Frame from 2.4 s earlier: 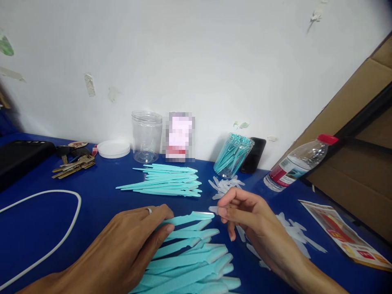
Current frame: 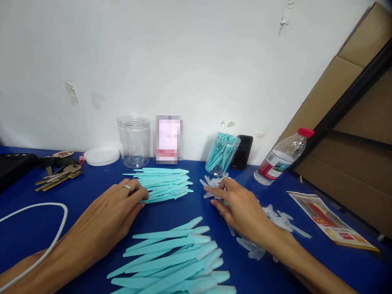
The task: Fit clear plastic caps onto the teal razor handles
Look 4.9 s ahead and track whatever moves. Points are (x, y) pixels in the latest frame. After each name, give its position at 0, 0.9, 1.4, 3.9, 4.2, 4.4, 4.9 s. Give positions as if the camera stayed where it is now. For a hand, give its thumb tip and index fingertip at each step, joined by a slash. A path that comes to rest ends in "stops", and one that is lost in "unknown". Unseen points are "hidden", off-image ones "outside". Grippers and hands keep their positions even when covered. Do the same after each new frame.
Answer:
teal razor handle: (158, 198) (175, 214) (175, 212) (175, 213) (176, 210) (171, 207) (172, 210)
clear plastic cap: hidden (218, 194) (201, 210) hidden hidden (255, 288) (207, 203)
left hand: (144, 201)/(144, 207) (155, 214)/(154, 222) (157, 216)/(156, 229) (160, 215)/(156, 224) (160, 214)/(162, 220) (154, 211)/(165, 212) (156, 212)/(163, 218)
right hand: (217, 198)/(206, 190) (210, 193)/(213, 197) (197, 211)/(198, 218) outside outside outside (206, 194)/(210, 198)

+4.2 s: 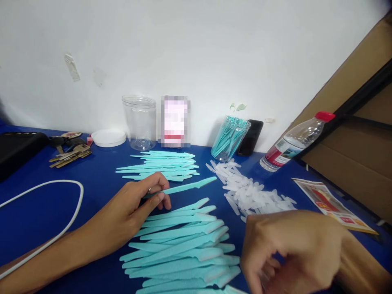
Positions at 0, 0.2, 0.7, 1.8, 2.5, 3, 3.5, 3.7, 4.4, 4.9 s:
teal razor handle: (184, 188) (179, 186) (180, 188) (182, 192) (178, 202) (183, 219) hidden hidden hidden hidden
clear plastic cap: hidden (260, 255) (215, 183) (215, 183) (204, 199) (208, 216) hidden hidden hidden hidden
pile of capped teal razors: (181, 249) (181, 249) (181, 249) (181, 249) (181, 249) (181, 249) (186, 243) stops
left hand: (169, 191)/(171, 197) (163, 188)/(173, 190) (166, 189)/(171, 195) (160, 194)/(170, 192) (164, 203)/(180, 214) (164, 215)/(178, 224) (184, 269)/(200, 218) (184, 274)/(197, 220) (187, 278)/(201, 215) (186, 274)/(201, 215)
right hand: outside (252, 285)/(246, 264) (215, 174)/(217, 179) (212, 181)/(220, 190) (201, 194)/(208, 206) (209, 216)/(216, 222) (232, 221)/(221, 207) (220, 211)/(209, 201) (258, 278)/(288, 293) (254, 246)/(264, 262)

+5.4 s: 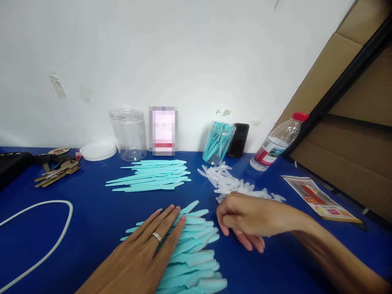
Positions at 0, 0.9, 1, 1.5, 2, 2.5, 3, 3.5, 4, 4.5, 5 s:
teal razor handle: hidden hidden hidden hidden hidden (152, 188) (157, 195) (162, 206) (161, 205) (165, 210) (167, 224)
clear plastic cap: hidden hidden hidden hidden (221, 208) (207, 203) (207, 182) (200, 193) (195, 199) (194, 204) (192, 217)
pile of capped teal razors: (175, 252) (171, 252) (171, 252) (169, 254) (166, 253) stops
left hand: (182, 288)/(192, 226) outside/(188, 226) outside/(188, 226) outside/(187, 228) (179, 272)/(184, 208) (142, 189)/(141, 195) (150, 199)/(151, 212) (154, 204)/(157, 213) (151, 204)/(156, 213) (156, 212)/(164, 212) (157, 228)/(169, 231)
right hand: (234, 228)/(230, 238) (211, 201)/(199, 200) (207, 205)/(193, 206) outside (220, 212)/(232, 215) (212, 203)/(212, 207) (206, 185)/(210, 188) (203, 187)/(204, 193) (198, 200)/(199, 199) (192, 205)/(194, 206) (188, 217)/(190, 218)

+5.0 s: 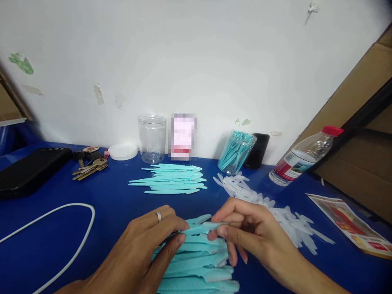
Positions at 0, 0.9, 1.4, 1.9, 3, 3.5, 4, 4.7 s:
teal razor handle: (191, 230) (186, 247) (184, 249) hidden hidden hidden hidden hidden
clear plastic cap: (216, 227) (214, 246) (212, 249) hidden hidden hidden hidden hidden
teal razor handle: hidden (175, 193) (176, 192) (175, 199) (187, 203) (189, 207) (191, 211) (189, 225)
clear plastic cap: hidden hidden hidden (239, 200) (223, 205) (222, 207) (222, 208) (212, 222)
left hand: (181, 233)/(193, 238) (163, 185)/(169, 189) (163, 194)/(171, 192) (164, 198)/(169, 200) (170, 208)/(177, 207) (170, 210)/(179, 212) (173, 213)/(184, 216) (173, 225)/(183, 237)
right hand: (213, 226)/(212, 228) (218, 245)/(222, 254) (217, 249)/(219, 255) (242, 197)/(235, 197) (223, 200)/(219, 202) (223, 202)/(221, 205) (221, 205)/(220, 208) (214, 222)/(217, 222)

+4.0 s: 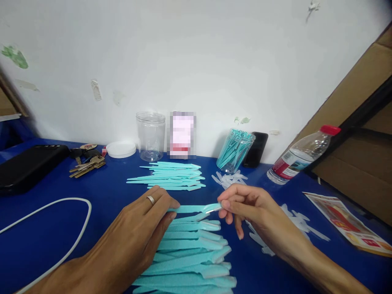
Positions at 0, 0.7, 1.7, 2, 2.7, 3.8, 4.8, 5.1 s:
teal razor handle: (189, 209) (187, 222) (182, 253) hidden hidden hidden hidden hidden
clear plastic cap: (220, 206) (210, 220) (211, 252) hidden hidden hidden hidden hidden
teal razor handle: hidden hidden hidden (177, 189) (172, 196) (184, 205) (186, 214) (187, 216)
clear plastic cap: hidden hidden hidden hidden (235, 202) (226, 198) (213, 214) (217, 218)
left hand: (171, 211)/(182, 214) (171, 223)/(181, 235) (163, 193)/(170, 192) (162, 195)/(170, 194) (162, 196)/(164, 201) (174, 202)/(176, 212) (174, 205)/(181, 210) (158, 175)/(162, 181)
right hand: (219, 203)/(218, 206) (212, 220)/(215, 220) (207, 250)/(212, 255) (227, 192)/(228, 203) (237, 205)/(235, 209) (225, 185)/(236, 199) (215, 209)/(227, 216) (218, 225)/(235, 222)

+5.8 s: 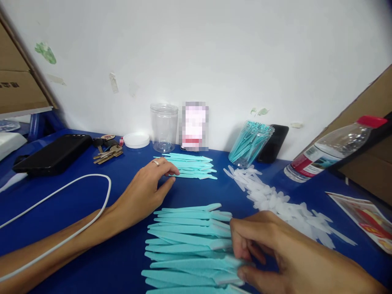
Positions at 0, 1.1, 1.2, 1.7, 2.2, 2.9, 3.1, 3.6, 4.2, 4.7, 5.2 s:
teal razor handle: hidden (190, 186) (189, 187) (185, 183) (196, 191) (197, 204) (198, 205) (197, 192) (198, 198) (199, 204) (201, 232)
clear plastic cap: hidden hidden hidden (238, 184) (229, 187) (226, 204) (225, 205) (238, 181) (231, 195) (228, 204) (226, 232)
left hand: (175, 176)/(179, 177) (178, 187)/(181, 189) (179, 188)/(180, 188) (175, 185)/(178, 190) (185, 186)/(189, 195) (190, 194)/(195, 209) (189, 195)/(195, 209) (185, 187)/(190, 193) (189, 192)/(193, 203) (189, 197)/(193, 209) (183, 223)/(186, 236)
right hand: (251, 273)/(248, 271) (244, 184)/(241, 178) (244, 185)/(243, 183) (236, 182)/(237, 190) (230, 187)/(228, 195) (225, 201)/(224, 210) (223, 202)/(225, 213) (240, 180)/(238, 188) (230, 198)/(228, 195) (226, 208)/(226, 204) (223, 231)/(231, 240)

